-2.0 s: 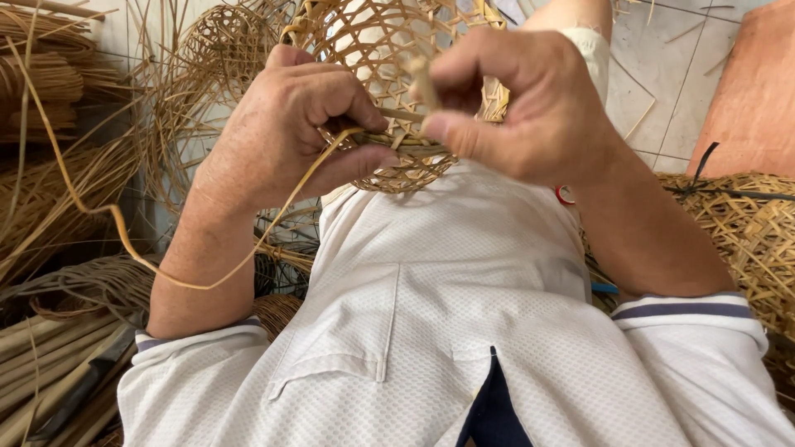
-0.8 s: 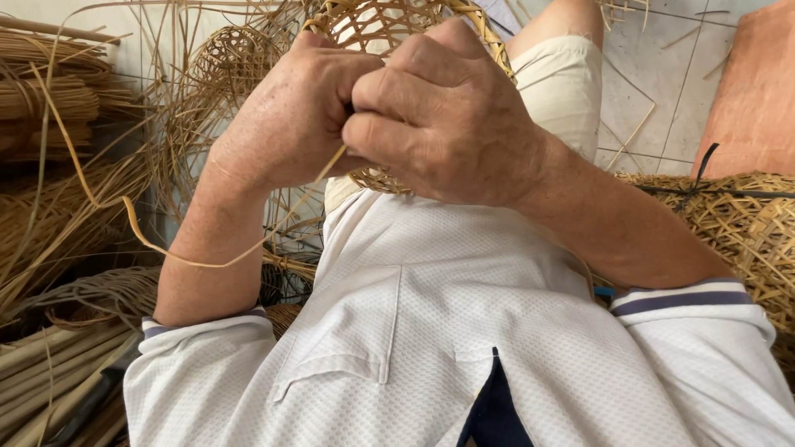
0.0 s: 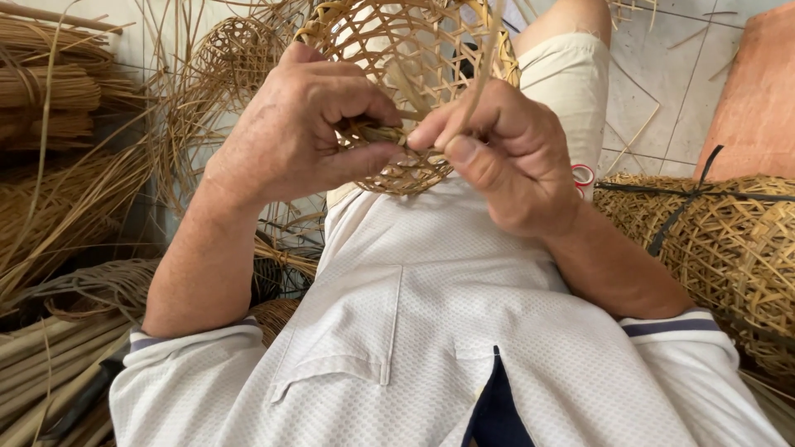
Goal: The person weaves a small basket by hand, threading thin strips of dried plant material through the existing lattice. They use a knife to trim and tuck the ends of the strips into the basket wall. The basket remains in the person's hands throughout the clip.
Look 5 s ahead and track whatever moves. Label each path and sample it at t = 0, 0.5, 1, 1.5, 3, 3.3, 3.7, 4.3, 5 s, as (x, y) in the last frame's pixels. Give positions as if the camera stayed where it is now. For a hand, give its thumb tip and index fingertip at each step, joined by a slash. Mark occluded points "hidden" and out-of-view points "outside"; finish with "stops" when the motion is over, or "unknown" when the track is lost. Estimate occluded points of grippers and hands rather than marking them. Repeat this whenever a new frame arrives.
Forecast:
small open-weave basket with bound rim: (407, 81) (400, 91) (392, 90) (399, 108) (396, 98) (399, 98) (398, 108) (397, 86) outside
long thin yellow weaving strip: (482, 68) (437, 69) (382, 61) (330, 20) (447, 90) (334, 158) (329, 299) (416, 319) (378, 204)
left hand: (409, 159)/(394, 131) (408, 172)/(388, 149) (387, 146)/(384, 110) (361, 106)/(358, 87) (387, 141)/(385, 119) (398, 163)/(409, 126) (403, 180)/(393, 152) (374, 91)/(341, 89) (330, 73)/(267, 50)
right hand: (456, 140)/(447, 140) (456, 153)/(471, 164) (423, 151)/(443, 164) (366, 96)/(388, 103) (453, 185)/(452, 189) (447, 200)/(458, 211) (455, 204)/(453, 219) (487, 289)/(468, 265) (401, 192)/(383, 129)

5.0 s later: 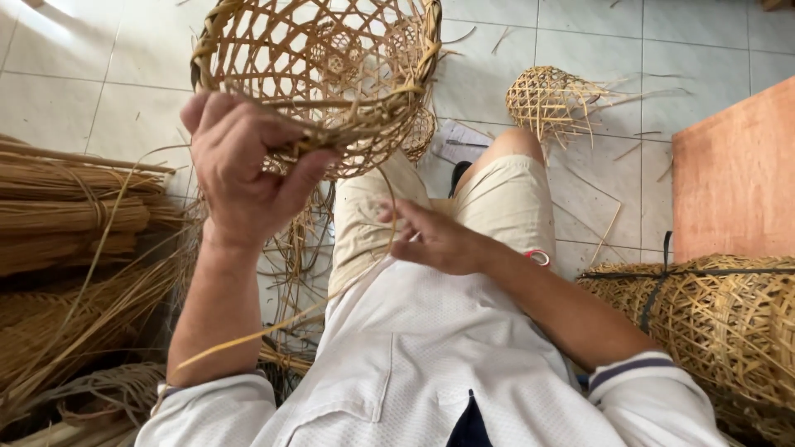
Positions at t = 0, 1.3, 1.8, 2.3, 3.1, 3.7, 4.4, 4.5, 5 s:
small open-weave basket with bound rim: (320, 72) (68, 57) (172, 122) (347, 170) (385, 191) (393, 163) (398, 154) (401, 157) (403, 159)
long thin yellow weaving strip: (373, 263) hidden hidden (646, 200) (600, 204) (522, 321) (559, 326) (556, 321) (561, 327)
left hand: (331, 154)/(295, 146) outside (99, 123)/(89, 128) (300, 156)/(293, 154) (387, 200)/(369, 183) (408, 222)/(397, 202) (407, 224)/(399, 206) (409, 226)/(401, 205) (398, 228)/(397, 210)

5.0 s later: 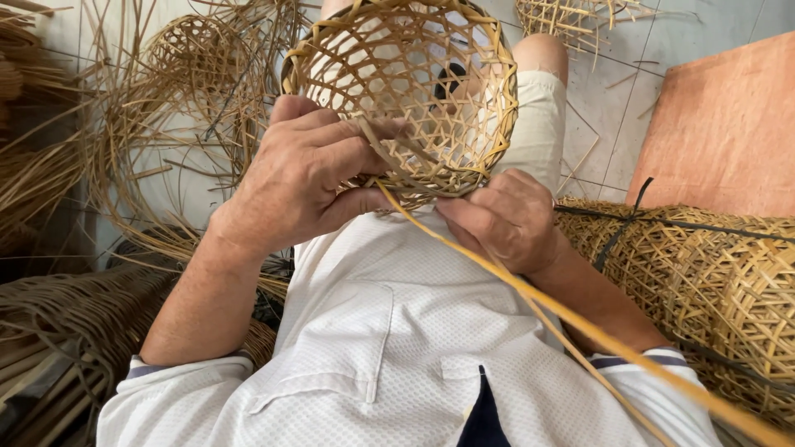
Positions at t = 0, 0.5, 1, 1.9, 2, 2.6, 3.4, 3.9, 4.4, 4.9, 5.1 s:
small open-weave basket with bound rim: (402, 97) (411, 104) (418, 94) (412, 95) (411, 120) (409, 166) (398, 161) (398, 152) (405, 149) (426, 147) (426, 147)
long thin yellow weaving strip: (559, 333) (559, 344) (546, 320) (526, 322) (530, 322) (501, 340) (437, 293) (437, 298) (445, 299) (463, 303) (473, 298)
left hand: (391, 203)/(387, 169) (402, 209)/(389, 171) (414, 225)/(397, 182) (421, 214)/(414, 169) (422, 216)/(406, 174) (385, 164)/(380, 123) (343, 107)/(328, 72) (286, 118)/(312, 106) (362, 120)/(328, 49) (391, 126)/(358, 69) (401, 137)/(365, 77)
right hand: (444, 210)/(443, 202) (452, 227)/(444, 213) (465, 177)/(443, 176) (416, 133)/(410, 133) (418, 96)/(426, 108) (490, 57)/(453, 44) (427, 122)/(414, 98) (425, 135)/(410, 94) (439, 153)/(435, 94) (527, 216)/(535, 208) (520, 227)/(529, 211)

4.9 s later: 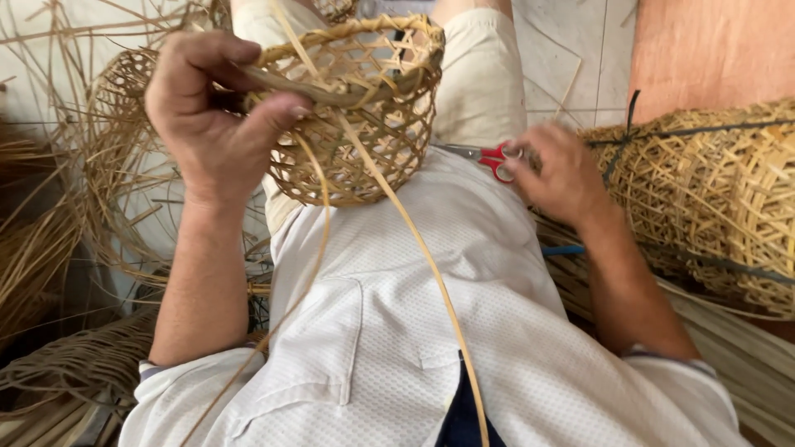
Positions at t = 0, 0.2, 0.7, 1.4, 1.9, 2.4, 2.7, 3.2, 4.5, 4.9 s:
small open-weave basket with bound rim: (352, 114) (352, 115) (355, 127) (341, 130) (335, 129) (335, 118) (320, 126) (322, 125) (325, 125) (331, 127)
long thin yellow weaving strip: (432, 267) (441, 260) (459, 252) (463, 244) (461, 242) (463, 254) (458, 247) (458, 245) (462, 252) (464, 255)
left hand: (304, 102)/(251, 50) (319, 111)/(263, 56) (341, 108)/(283, 59) (329, 98)/(277, 76) (304, 99)/(284, 86) (372, 208)/(355, 190) (322, 160)/(270, 140) (226, 189)/(247, 166) (258, 116)/(231, 126) (283, 141)/(278, 143)
right hand: (505, 161)/(512, 150) (502, 174)/(509, 154) (521, 156)/(517, 130) (356, 96)/(345, 65) (357, 92)/(353, 68) (353, 105)/(353, 82) (336, 111)/(333, 87) (336, 105)/(334, 83) (349, 108)/(338, 97) (348, 107)/(343, 94)

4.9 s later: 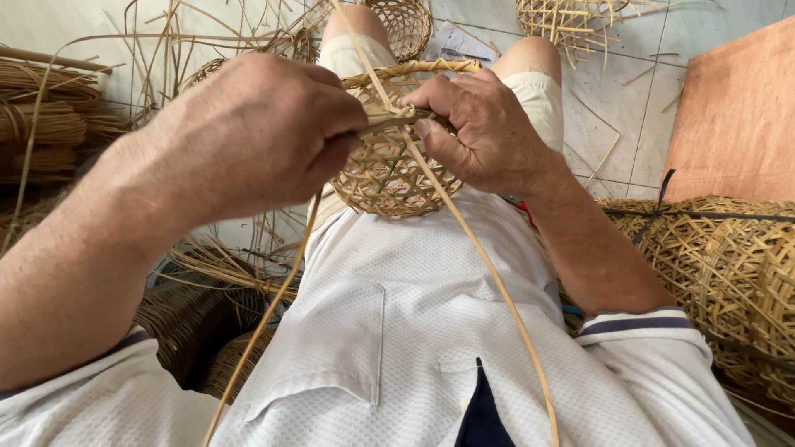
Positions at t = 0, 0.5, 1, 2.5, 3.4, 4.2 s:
small open-weave basket with bound rim: (397, 139) (381, 130) (383, 133) (408, 163) (406, 168) (395, 134)
long thin yellow weaving strip: (494, 273) (489, 285) (503, 285) (537, 210) (521, 313) (534, 303)
left hand: (360, 141)/(353, 143) (427, 194)/(421, 192) (438, 190)/(432, 193) (10, 300)/(6, 291) (398, 227)/(426, 148) (402, 232)/(418, 179)
right hand: (416, 124)/(412, 115) (426, 115)/(417, 112) (424, 125)/(424, 108) (470, 134)/(467, 116) (436, 184)/(426, 165) (443, 223)/(442, 184)

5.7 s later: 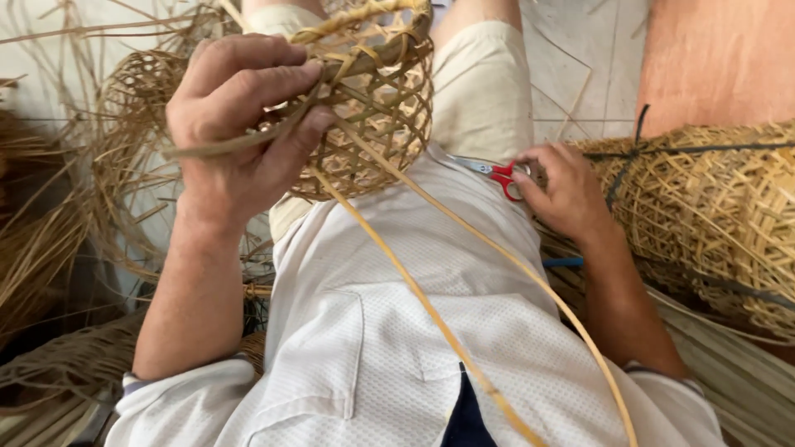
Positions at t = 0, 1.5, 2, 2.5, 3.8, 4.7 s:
small open-weave basket with bound rim: (354, 102) hidden (293, 184) (301, 196) (340, 152) (337, 158)
long thin yellow weaving strip: (509, 257) hidden (419, 304) (402, 295) (464, 270) (448, 304)
black-handled knife: hidden outside outside outside (483, 110) (560, 99)
left hand: (330, 109)/(315, 76) outside unknown

